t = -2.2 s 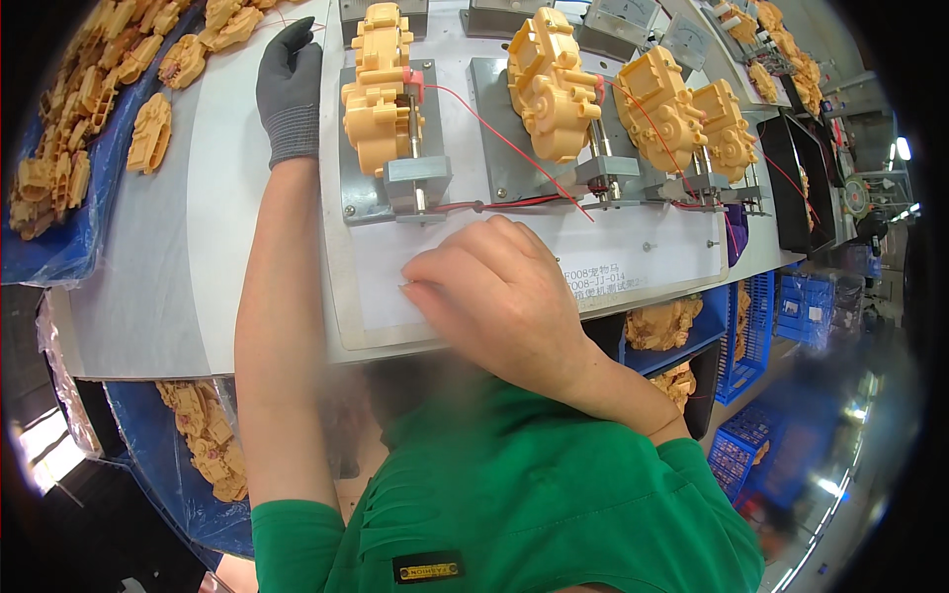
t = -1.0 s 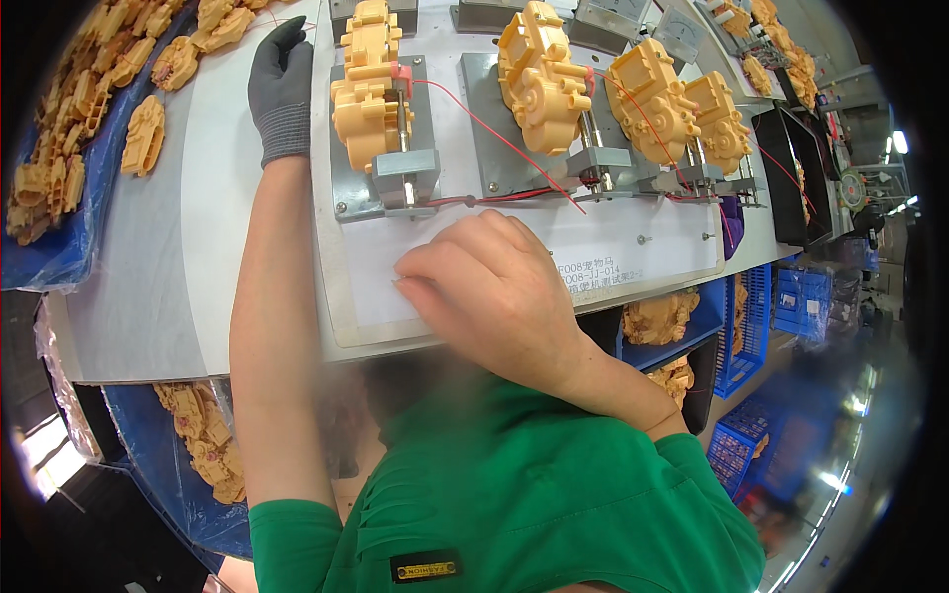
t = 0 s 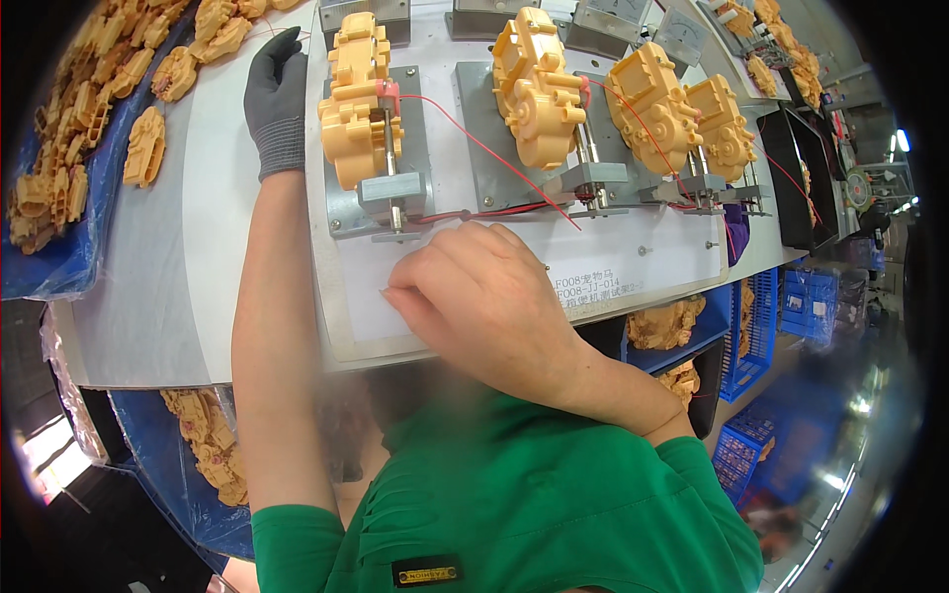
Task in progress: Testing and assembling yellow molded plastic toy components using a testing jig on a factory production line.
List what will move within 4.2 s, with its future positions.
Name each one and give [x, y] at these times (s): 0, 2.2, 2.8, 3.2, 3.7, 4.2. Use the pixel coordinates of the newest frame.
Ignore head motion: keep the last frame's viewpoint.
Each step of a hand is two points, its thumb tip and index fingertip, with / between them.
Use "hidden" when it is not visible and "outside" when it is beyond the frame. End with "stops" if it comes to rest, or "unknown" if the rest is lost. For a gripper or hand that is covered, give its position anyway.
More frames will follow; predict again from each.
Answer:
yellow plastic toy gearbox: [356, 101] [356, 101] [356, 101] [357, 87] [321, 58] [164, 424]
left hand: [295, 55]/[292, 33] [297, 54]/[296, 32] [293, 57]/[292, 35] [329, 47]/[324, 24] [355, 36]/outside [152, 422]/[137, 429]
right hand: [402, 295]/[419, 286] [410, 294]/[421, 284] [406, 300]/[414, 289] [407, 295]/[427, 199] [390, 341]/[375, 265] [549, 308]/[569, 261]

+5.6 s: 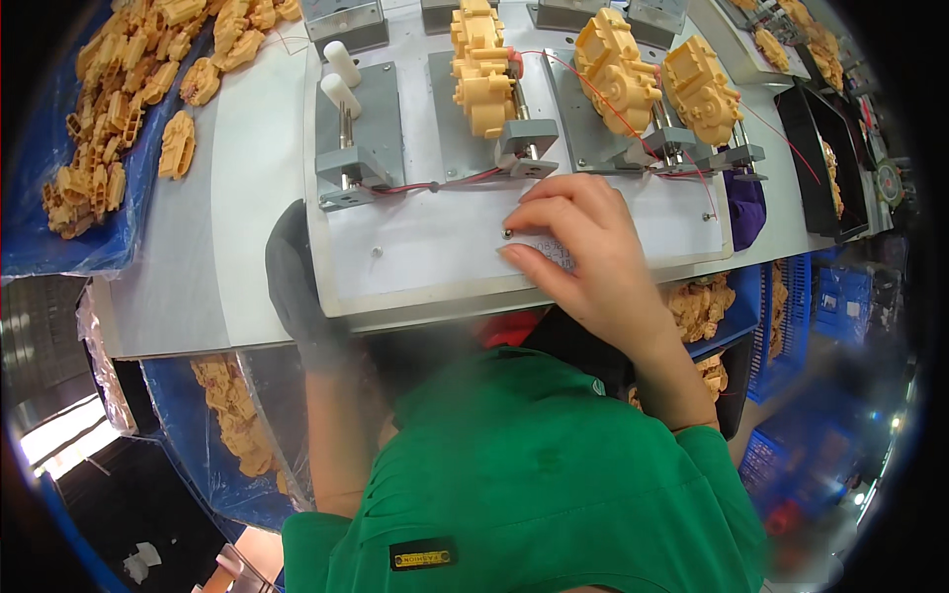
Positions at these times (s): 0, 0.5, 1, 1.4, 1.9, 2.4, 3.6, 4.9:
right hand: [522, 246]/[532, 222] [506, 236]/[519, 228] [507, 239]/[516, 227] [509, 243]/[519, 228] [508, 239]/[518, 228] [506, 241]/[516, 235] [471, 67]/[528, 12] [468, 64]/outside

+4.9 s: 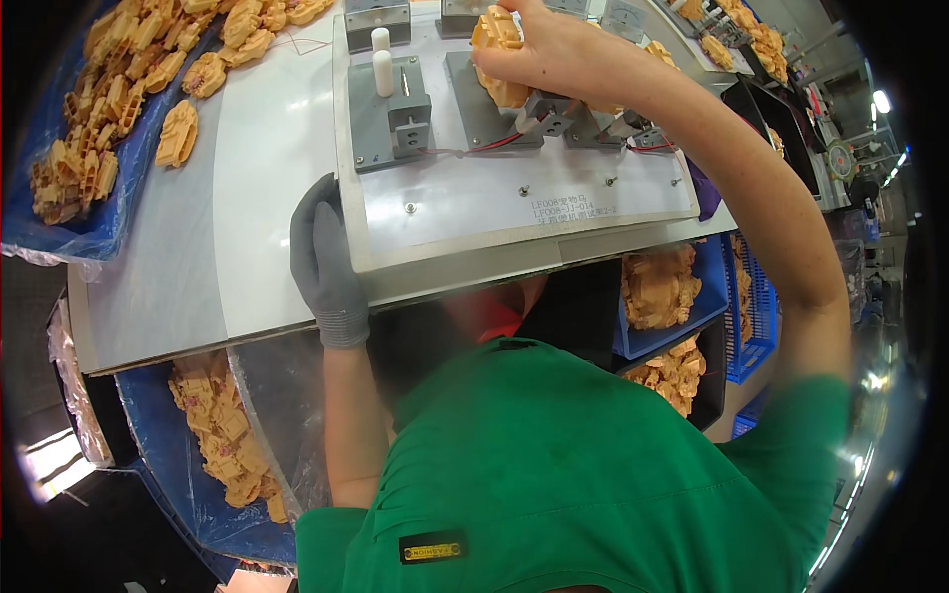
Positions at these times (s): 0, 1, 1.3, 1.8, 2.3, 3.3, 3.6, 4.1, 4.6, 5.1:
left hand: [317, 209]/[331, 180] [310, 215]/[322, 186] [303, 219]/[311, 192] [292, 219]/[297, 190] [458, 104]/[485, 29] [473, 66]/[462, 34] [472, 64]/[461, 34] [433, 41]/outside [250, 68]/[240, 53] [308, 63]/[311, 55]
right hand: [498, 55]/[541, 7] [525, 196]/[531, 184] [519, 193]/[530, 189] [532, 185]/[535, 179] [535, 137]/[523, 90] [531, 130]/[521, 74] [540, 130]/[532, 72] [549, 136]/[548, 75] [543, 217]/[546, 198] [526, 223]/[526, 196]

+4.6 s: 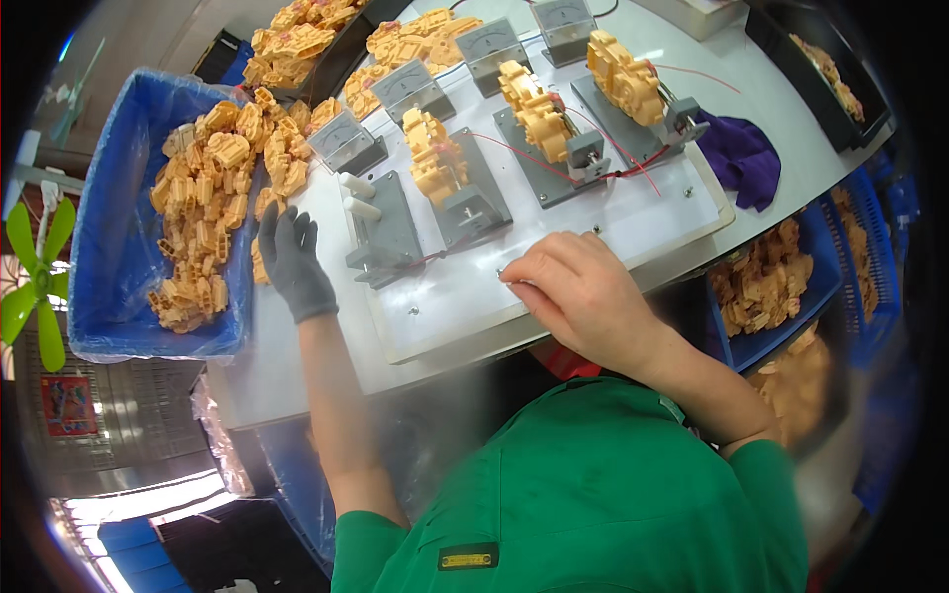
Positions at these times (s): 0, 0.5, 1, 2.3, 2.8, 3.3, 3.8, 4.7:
left hand: [283, 220]/[274, 205] [334, 187]/[337, 175] [339, 196]/[342, 183] [344, 175]/[344, 163] stops
right hand: [525, 291]/[518, 274] [524, 293]/[511, 271] [534, 285]/[517, 273] [547, 274]/[531, 255] [546, 271]/[531, 254] [548, 273]/[535, 260] [544, 272]/[531, 260] [546, 267]/[528, 256]

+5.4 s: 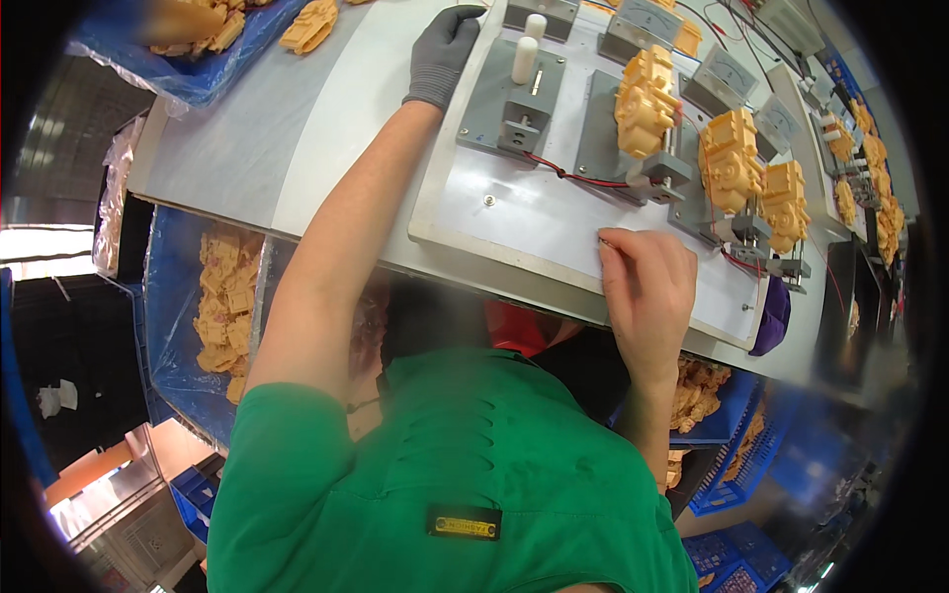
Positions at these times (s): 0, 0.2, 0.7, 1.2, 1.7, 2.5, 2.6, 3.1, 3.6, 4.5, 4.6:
right hand: [610, 250]/[616, 240] [609, 249]/[616, 240] [606, 248]/[614, 239] [604, 248]/[612, 243] [606, 245]/[615, 241] [599, 241]/[613, 238] [597, 241]/[610, 236] [596, 239]/[606, 235] [597, 238]/[607, 237] [608, 248]/[635, 226] [634, 244]/[669, 220]

